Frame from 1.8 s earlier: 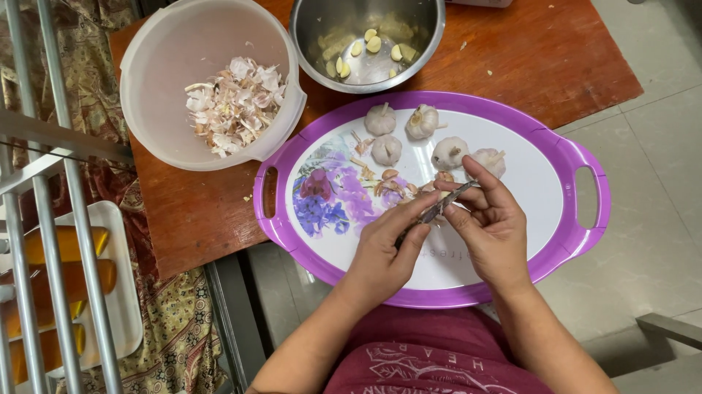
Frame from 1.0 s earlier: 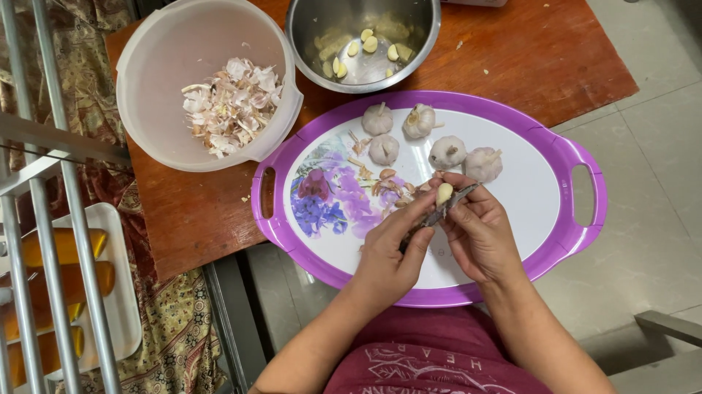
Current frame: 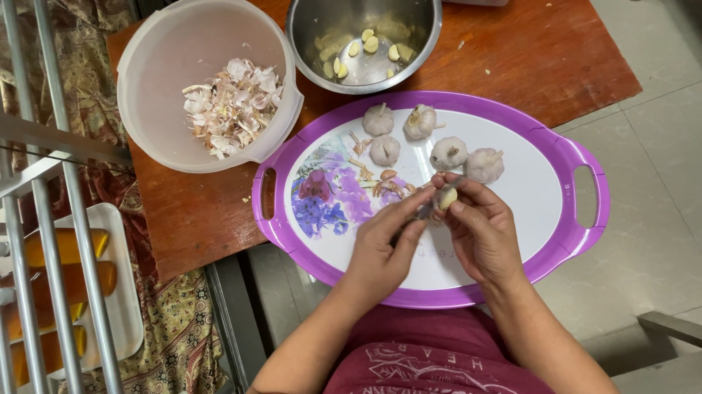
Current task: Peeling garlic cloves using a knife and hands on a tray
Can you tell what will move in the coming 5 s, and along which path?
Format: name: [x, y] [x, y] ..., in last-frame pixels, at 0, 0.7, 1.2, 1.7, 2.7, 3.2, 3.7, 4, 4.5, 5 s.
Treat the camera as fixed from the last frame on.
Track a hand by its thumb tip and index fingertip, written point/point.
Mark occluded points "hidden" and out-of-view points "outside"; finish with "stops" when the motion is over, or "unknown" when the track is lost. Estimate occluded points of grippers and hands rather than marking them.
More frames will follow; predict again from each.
small dark-handled knife: [427, 209] [434, 208] [426, 206] [423, 203] [431, 207] [384, 195] [367, 191] stops
plump pale garlic clove: [448, 198] [446, 192] [448, 196] [444, 194] [439, 189] [421, 182] [384, 123] [358, 79] stops
left hand: [422, 219]/[430, 185] [424, 223]/[434, 191] [421, 218]/[430, 185] [419, 215]/[427, 182] [421, 222]/[430, 191] [379, 208]/[385, 181] [362, 209]/[366, 187] [364, 207]/[367, 190] stops
right hand: [451, 203]/[450, 177] [444, 207]/[453, 173] [449, 202]/[451, 173] [446, 199]/[444, 173] [442, 199]/[441, 175] [430, 184]/[428, 164] [420, 99]/[413, 72] [426, 190]/[421, 177] [427, 207]/[426, 195] [427, 206]/[429, 187]

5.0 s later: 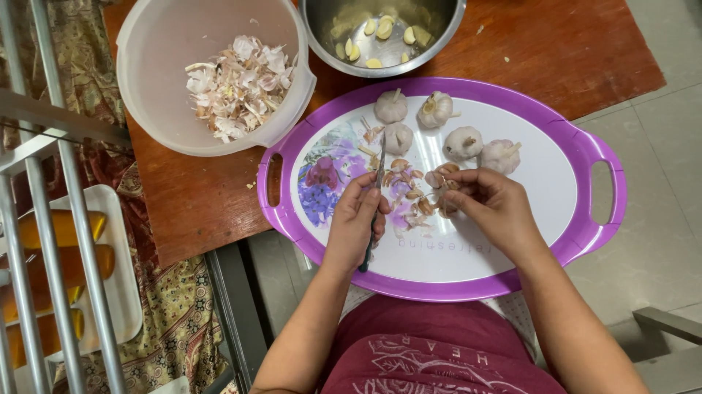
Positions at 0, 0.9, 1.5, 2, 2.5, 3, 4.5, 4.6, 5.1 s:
small dark-handled knife: [380, 175] [430, 194] [422, 173] [450, 176] [480, 198] [474, 202] [476, 204] [473, 207] [469, 200]
slender garlic clove: [449, 186] [440, 202] [460, 196] [472, 192] [471, 194] [468, 199] [466, 199] [465, 203] [464, 196]
left hand: [375, 191]/[380, 177] [445, 209]/[437, 200] [436, 190]/[436, 185] [452, 194]/[454, 165] [463, 214]/[470, 183] [463, 220]/[469, 187] [464, 221]/[468, 192] [463, 221]/[466, 194] [463, 213]/[466, 188]
right hand: [440, 196]/[443, 176] [444, 215]/[446, 196] [465, 199]/[464, 182] [476, 196]/[475, 177] [469, 199]/[473, 181] [466, 202]/[472, 190] [463, 208]/[472, 194] stops

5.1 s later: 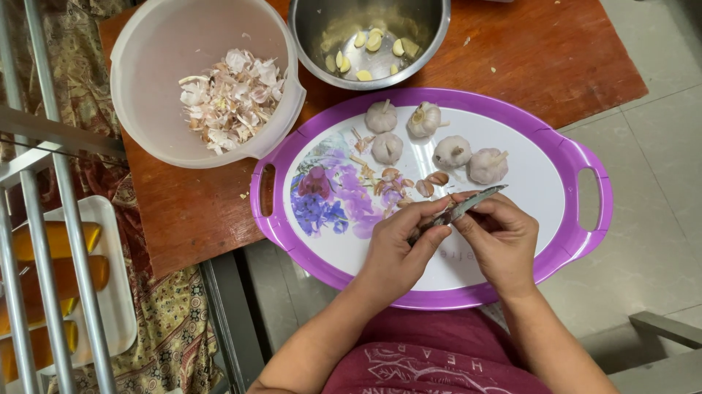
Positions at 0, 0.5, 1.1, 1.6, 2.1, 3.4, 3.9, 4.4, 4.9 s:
small dark-handled knife: [455, 210] [463, 197] [461, 190] [457, 185] [451, 185] [425, 188] [453, 203] [460, 196] [449, 188]
slender garlic clove: [452, 206] [457, 196] [454, 192] [455, 187] [449, 193] [460, 205] [450, 188] [453, 186] [451, 191]
left hand: [450, 223]/[452, 198] [454, 213]/[454, 194] [447, 208]/[449, 189] [449, 200]/[452, 179] [442, 202]/[447, 189] [416, 204]/[419, 181] [445, 216]/[446, 183] [447, 213]/[456, 184] [439, 199]/[449, 173]
right hand: [451, 214]/[461, 208] [456, 211]/[465, 199] [454, 199]/[463, 188] [452, 194]/[460, 184] [449, 197]/[460, 183] [470, 206]/[458, 184] [461, 196]/[449, 170] stops

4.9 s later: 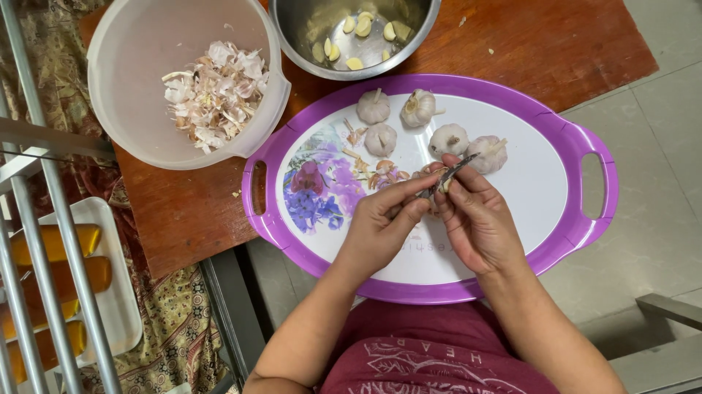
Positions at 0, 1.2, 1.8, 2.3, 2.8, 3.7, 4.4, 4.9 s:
small dark-handled knife: [440, 184] [441, 196] [387, 187] [386, 189] [391, 189] [397, 186] [411, 183] [414, 180]
slender garlic clove: [445, 184] [441, 196] [416, 201] [414, 206] [416, 207] [429, 202] [421, 202] [421, 202]
left hand: [430, 196]/[439, 167] [421, 216]/[435, 191] [414, 205]/[402, 163] [412, 206]/[403, 172] [418, 213]/[412, 176] [417, 209]/[413, 182] [415, 207]/[413, 174] [414, 205]/[414, 175]
right hand: [451, 186]/[446, 160] [446, 196]/[437, 169] [424, 206]/[423, 187] [407, 216]/[411, 194] [422, 213]/[420, 196] [425, 208]/[436, 190] [423, 207]/[428, 197] [424, 209]/[428, 199]

